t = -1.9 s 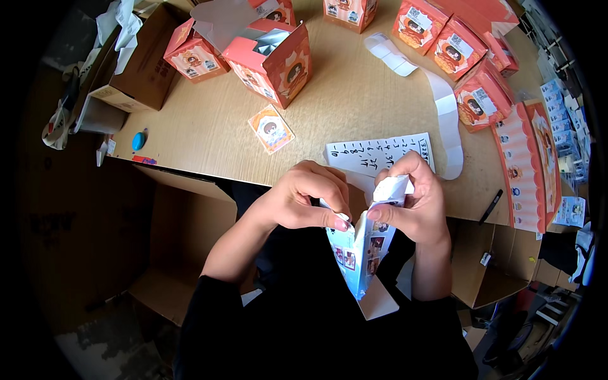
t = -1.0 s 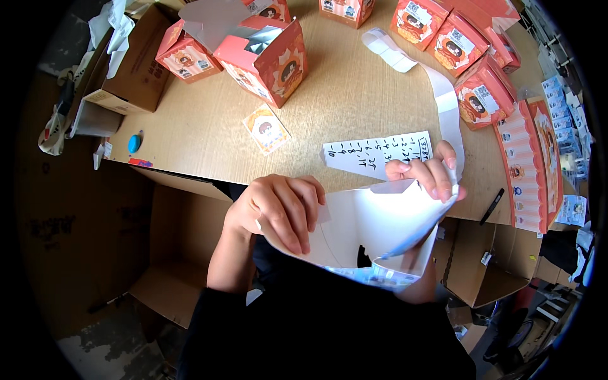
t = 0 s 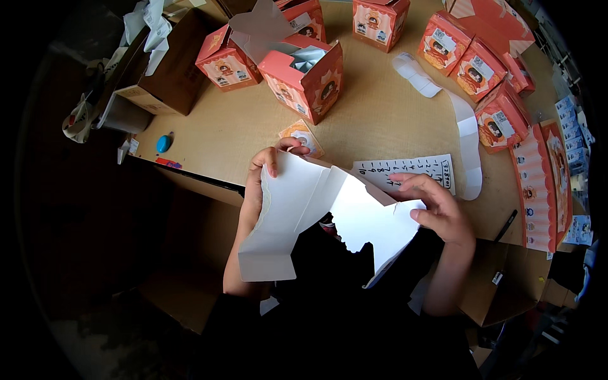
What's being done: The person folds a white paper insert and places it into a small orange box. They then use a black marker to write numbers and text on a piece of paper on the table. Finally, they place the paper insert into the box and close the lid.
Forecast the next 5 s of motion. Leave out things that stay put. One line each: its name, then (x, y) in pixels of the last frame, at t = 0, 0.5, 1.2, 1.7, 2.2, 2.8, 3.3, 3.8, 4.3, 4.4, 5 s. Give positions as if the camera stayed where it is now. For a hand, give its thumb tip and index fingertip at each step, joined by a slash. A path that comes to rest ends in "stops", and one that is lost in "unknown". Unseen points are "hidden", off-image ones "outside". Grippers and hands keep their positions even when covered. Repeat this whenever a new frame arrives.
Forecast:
blue and white printed carton: (356, 217) (362, 204) (368, 192) (378, 182) (372, 186) (374, 182) (369, 179) (376, 175) (379, 173) (377, 171) (379, 197)
left hand: (280, 159)/(270, 177) (283, 174)/(295, 166) (310, 174)/(302, 154) (331, 182)/(344, 166) (335, 185)/(345, 171) (345, 178)/(355, 161) (333, 180)/(347, 158) (336, 172)/(350, 148) (341, 185)/(360, 168) (340, 184)/(358, 168) (333, 178)/(324, 171)
right hand: (412, 212)/(404, 193) (419, 177)/(421, 155) (421, 158)/(415, 142) (425, 152)/(414, 144) (407, 155)/(401, 134) (383, 154)/(387, 152) (384, 149)/(386, 150) (386, 133)/(391, 131) (393, 134)/(395, 130) (393, 134)/(396, 131) (398, 152)/(402, 150)

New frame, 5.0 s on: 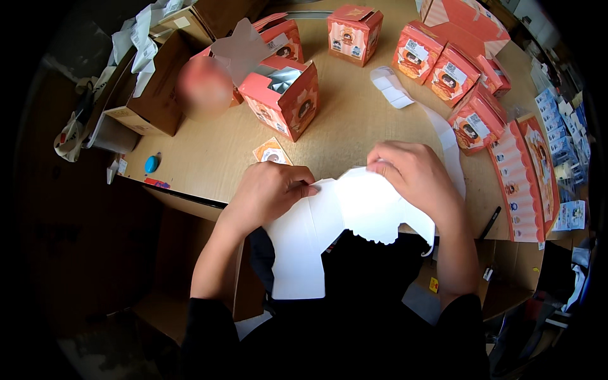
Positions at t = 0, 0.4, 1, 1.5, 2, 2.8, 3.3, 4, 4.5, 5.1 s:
blue and white printed carton: (359, 207) (357, 221) (372, 237) (387, 197) (346, 209) (330, 169) (346, 177) (341, 197) (326, 203) (336, 189)
large white cardboard panel with flap: hidden hidden hidden (313, 234) (394, 263) (505, 278) hidden hidden hidden hidden
small white cardboard piece: hidden hidden hidden hidden hidden hidden hidden hidden (408, 224) (526, 275)
left hand: (315, 192)/(306, 185) (318, 216)/(320, 208) (328, 218)/(325, 219) (274, 190)/(296, 179) (330, 212)/(330, 207) (313, 174)/(316, 168) (335, 188)/(335, 187) (348, 212)/(351, 206) (332, 223)/(331, 216) (344, 210)/(344, 202)
right hand: (374, 164)/(378, 162) (369, 194)/(384, 195) (401, 195)/(397, 190) (420, 176)/(424, 172) (378, 189)/(381, 179) (504, 280)/(510, 267) (505, 262)/(513, 255) (373, 216)/(364, 213) (408, 230)/(400, 228) (524, 281)/(521, 279)

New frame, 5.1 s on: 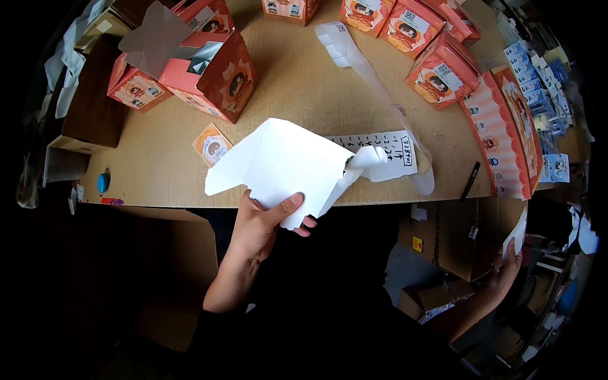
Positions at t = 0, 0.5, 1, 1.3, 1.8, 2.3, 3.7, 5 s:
blue and white printed carton: (288, 169) (296, 160) (289, 154) (303, 150) (323, 133) (308, 153) (329, 175) (318, 186)
left hand: (300, 193)/(301, 182) (300, 175)/(301, 169) (290, 166)/(293, 158) (309, 163)/(309, 154) (313, 156)/(328, 144) (284, 179)/(293, 183) (330, 149)/(318, 127) (283, 149)/(286, 149)
right hand: (514, 240)/(511, 237) (435, 201)/(448, 180) (358, 172)/(366, 144) (352, 162)/(370, 123) (384, 139)/(390, 132) (355, 148)/(359, 142) (361, 139)/(368, 140) (339, 142)/(355, 109)

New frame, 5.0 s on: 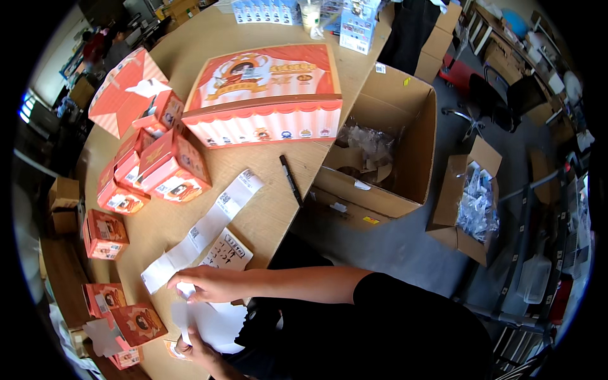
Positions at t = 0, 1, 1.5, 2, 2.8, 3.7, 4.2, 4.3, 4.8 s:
blue and white printed carton: (219, 325) (180, 309) (202, 290) (204, 306) (214, 348) (248, 349) (232, 358) (230, 347) (195, 311)
pointed blue and white cardboard piece: hidden hidden hidden hidden hidden hidden (227, 331) (268, 286) (402, 139)
left hand: (187, 327)/(192, 321) (168, 315)/(164, 313) (176, 312)/(178, 305) (195, 326)/(205, 313) (197, 339)/(168, 342) (230, 346)/(230, 346) (209, 336)/(218, 339) (200, 340)/(208, 342) (191, 332)/(177, 327)
right hand: (189, 303)/(169, 287) (175, 279)/(168, 253) (194, 269)/(191, 254) (195, 290)/(192, 272) (202, 329)/(200, 325) (226, 335)/(225, 328) (226, 336)/(227, 331) (253, 278)/(267, 270) (410, 119)/(421, 108)

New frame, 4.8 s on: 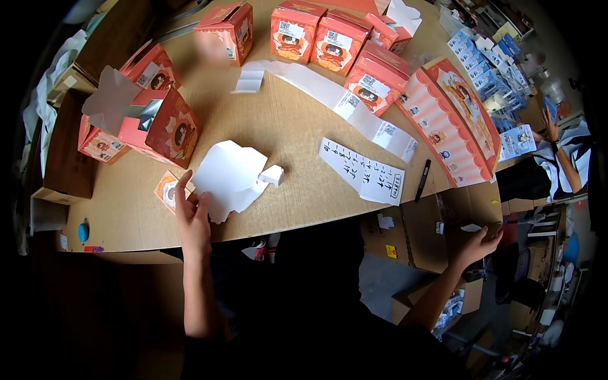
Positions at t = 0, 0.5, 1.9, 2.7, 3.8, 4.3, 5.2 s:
blue and white printed carton: (233, 179) (246, 169) (252, 181) (262, 197) (249, 253) (248, 249) (241, 215)
black marker: (423, 180) (430, 173) (348, 102) (260, 220) (280, 200) (319, 210) (286, 203)
left hand: (207, 192)/(193, 174) (224, 195)/(218, 175) (248, 203)/(246, 191) (237, 230)/(235, 205) (261, 235)/(260, 221) (242, 220)/(238, 209) (242, 223)/(236, 201)
right hand: (488, 223)/(497, 225) (428, 178)/(432, 164) (345, 120)/(333, 108) (268, 246)/(263, 218) (271, 229)/(269, 218) (292, 229)/(295, 226) (270, 219)/(286, 217)

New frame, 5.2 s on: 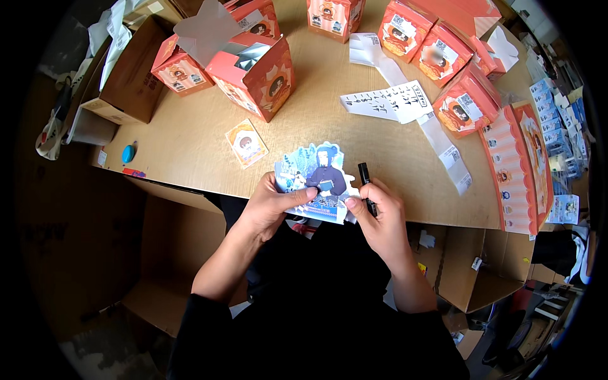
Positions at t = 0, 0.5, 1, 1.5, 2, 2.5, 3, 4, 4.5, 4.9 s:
blue and white printed carton: (315, 185) (329, 168) (352, 177) (337, 211) (330, 229) (330, 182) (344, 185) (362, 161) (352, 155) (352, 155)
black marker: (368, 188) (363, 177) (372, 188) (381, 199) (425, 205) (410, 188) (397, 174) (404, 172) (394, 182) (457, 167)
crumpled white cardboard strip: hidden hidden hidden (358, 221) (449, 212) (501, 279) hidden hidden hidden hidden
left hand: (315, 193)/(312, 170) (338, 217)/(344, 175) (348, 205)/(353, 187) (332, 218)/(334, 209) (336, 202)/(339, 203) (311, 157)/(307, 145) (308, 164)/(321, 155) (360, 134)/(364, 118) (374, 206)/(363, 218) (353, 210)/(358, 230)
right hand: (345, 198)/(358, 201) (350, 185)/(350, 196) (356, 193)/(349, 198) (350, 221)/(359, 193) (411, 208)/(418, 206) (508, 285)/(509, 283) (375, 181)/(382, 174) (398, 173)/(396, 164) (380, 171)/(387, 187) (453, 157)/(439, 146)

